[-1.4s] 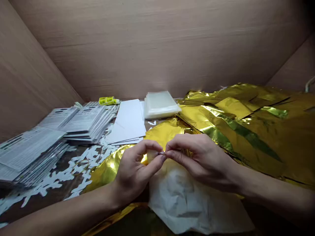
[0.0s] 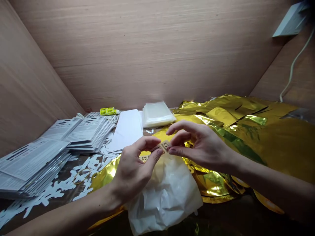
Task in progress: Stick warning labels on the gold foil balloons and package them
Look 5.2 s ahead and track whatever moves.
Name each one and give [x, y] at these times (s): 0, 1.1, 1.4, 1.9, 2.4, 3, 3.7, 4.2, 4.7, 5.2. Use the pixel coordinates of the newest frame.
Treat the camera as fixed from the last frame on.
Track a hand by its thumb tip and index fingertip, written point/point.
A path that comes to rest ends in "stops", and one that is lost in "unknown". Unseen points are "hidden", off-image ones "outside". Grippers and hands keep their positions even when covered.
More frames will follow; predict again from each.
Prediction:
white sheet of warning labels: [165, 190] [152, 131] [154, 132] [173, 156] [152, 186] [150, 188] [146, 193] [134, 160] [134, 163] [134, 163]
left hand: [162, 150]/[162, 145] [127, 128]/[129, 119] [128, 127]/[130, 119] [179, 178]/[185, 155] [166, 155]/[167, 153] [167, 153]/[167, 153] [167, 157]/[162, 162] [140, 134]/[140, 137] stops
right hand: [169, 152]/[168, 138] [169, 144]/[175, 113] [166, 144]/[165, 119] [167, 146]/[166, 144] [168, 162]/[165, 143] [170, 149]/[166, 146] [170, 157]/[169, 160] [169, 156]/[173, 161] [171, 157]/[175, 163] [172, 156]/[175, 161]

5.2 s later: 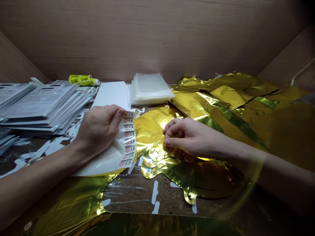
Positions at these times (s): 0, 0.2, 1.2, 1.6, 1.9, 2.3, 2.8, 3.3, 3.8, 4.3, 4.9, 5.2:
white sheet of warning labels: [114, 151] [114, 150] [113, 151] [109, 154] [112, 175] [115, 197] [115, 210] [119, 202] [117, 210] [118, 213] [115, 176] [116, 176]
stack of gold foil balloons: [182, 167] [182, 167] [182, 167] [182, 167] [179, 164] [184, 157] [189, 165] stops
left hand: [125, 111]/[123, 120] [125, 112]/[124, 120] [124, 113]/[124, 120] [125, 114]/[124, 120] [134, 125]/[132, 130] [143, 130]/[137, 142] [152, 150]/[148, 138] [149, 146]/[150, 151] [151, 149]/[146, 155] [152, 149]/[150, 154] [138, 131]/[135, 137] [139, 131]/[136, 137]
right hand: [166, 142]/[170, 148] [166, 141]/[169, 147] [166, 138]/[163, 131] [169, 135]/[175, 141] [163, 145]/[159, 126] [165, 128]/[163, 124] [157, 141]/[153, 134] [161, 147]/[153, 148] [158, 151]/[155, 153] [154, 152]/[151, 148] [159, 141]/[161, 146] [165, 158]/[163, 157]

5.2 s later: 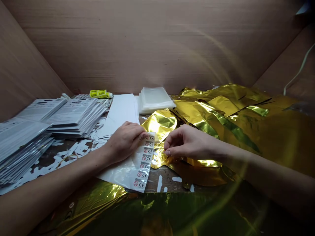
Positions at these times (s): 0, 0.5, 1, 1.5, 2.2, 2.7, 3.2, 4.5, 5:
white sheet of warning labels: [130, 168] [131, 169] [113, 152] [95, 136] stops
stack of gold foil balloons: [187, 167] [187, 167] [187, 167] [187, 167] [188, 163] [190, 160] [192, 166] [189, 172] [189, 172]
left hand: [147, 134]/[144, 140] [151, 140]/[144, 141] unknown
right hand: [168, 156]/[166, 155] [171, 142]/[171, 141] [178, 134]/[176, 130] [173, 149]/[166, 134] [179, 166]/[166, 139] [173, 131]/[171, 127] [175, 157]/[163, 137] [170, 138]/[172, 139] [172, 157]/[171, 161]

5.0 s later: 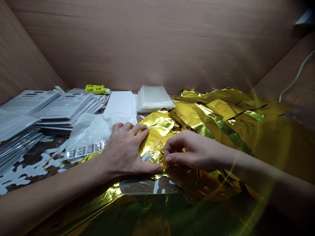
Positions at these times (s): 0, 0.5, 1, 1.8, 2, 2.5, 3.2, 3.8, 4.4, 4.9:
white sheet of warning labels: [90, 134] [90, 134] [90, 134] [90, 134] [90, 134] [90, 134] [90, 134] [90, 134] [107, 141] [131, 133]
stack of gold foil balloons: [187, 172] [187, 172] [187, 172] [187, 172] [187, 172] [187, 172] [187, 172] [187, 159] [184, 156] [197, 180]
left hand: [161, 170]/[151, 134] [161, 172]/[154, 134] [162, 172]/[153, 134] [161, 172]/[153, 134] [161, 172]/[153, 134] [161, 173]/[153, 134] [161, 172]/[152, 133] [143, 131]/[138, 117] [138, 131]/[125, 110] [141, 106]/[126, 105]
right hand: [170, 160]/[168, 163] [171, 166]/[168, 167] [169, 166]/[167, 167] [171, 163]/[169, 168] [171, 162]/[167, 163] [165, 161]/[164, 154] [166, 163]/[166, 147] [194, 129]/[189, 128] [194, 121]/[181, 117] [170, 139]/[167, 107]

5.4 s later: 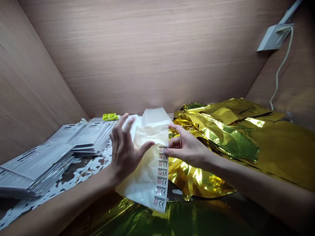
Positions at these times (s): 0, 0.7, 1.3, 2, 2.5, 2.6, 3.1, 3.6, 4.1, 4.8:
white sheet of warning labels: [147, 167] [148, 182] [149, 191] [147, 188] [148, 190] [149, 189] [149, 190] [144, 169] stops
left hand: [154, 142]/[138, 123] [157, 154]/[156, 158] [161, 162]/[160, 160] [157, 159]/[156, 166] [157, 160]/[154, 168] [158, 161]/[155, 168] [160, 163]/[156, 168] [147, 146]/[146, 153] stops
right hand: [163, 152]/[165, 128] [166, 159]/[162, 148] [165, 159]/[164, 162] [163, 159]/[166, 165] [164, 155]/[159, 155] [164, 156]/[159, 153] [163, 161]/[160, 152] [165, 157]/[169, 143] [170, 167]/[168, 153] [170, 167]/[169, 156]

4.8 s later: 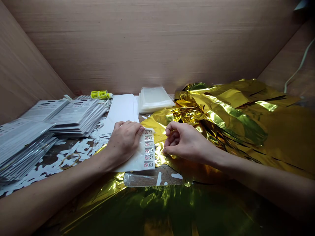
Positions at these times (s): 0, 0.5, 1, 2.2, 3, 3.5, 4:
white sheet of warning labels: [139, 155] [139, 155] [139, 156] [134, 199] [142, 164] [142, 164] [124, 170]
stack of gold foil balloons: [187, 164] [187, 164] [187, 164] [187, 164] [188, 147] [204, 155] [205, 126]
left hand: [142, 129]/[140, 137] [143, 129]/[141, 137] [144, 129]/[141, 137] [169, 153]/[174, 145] outside outside [153, 147]/[150, 141]
right hand: [169, 151]/[168, 139] [170, 150]/[167, 143] [167, 147]/[162, 145] unknown

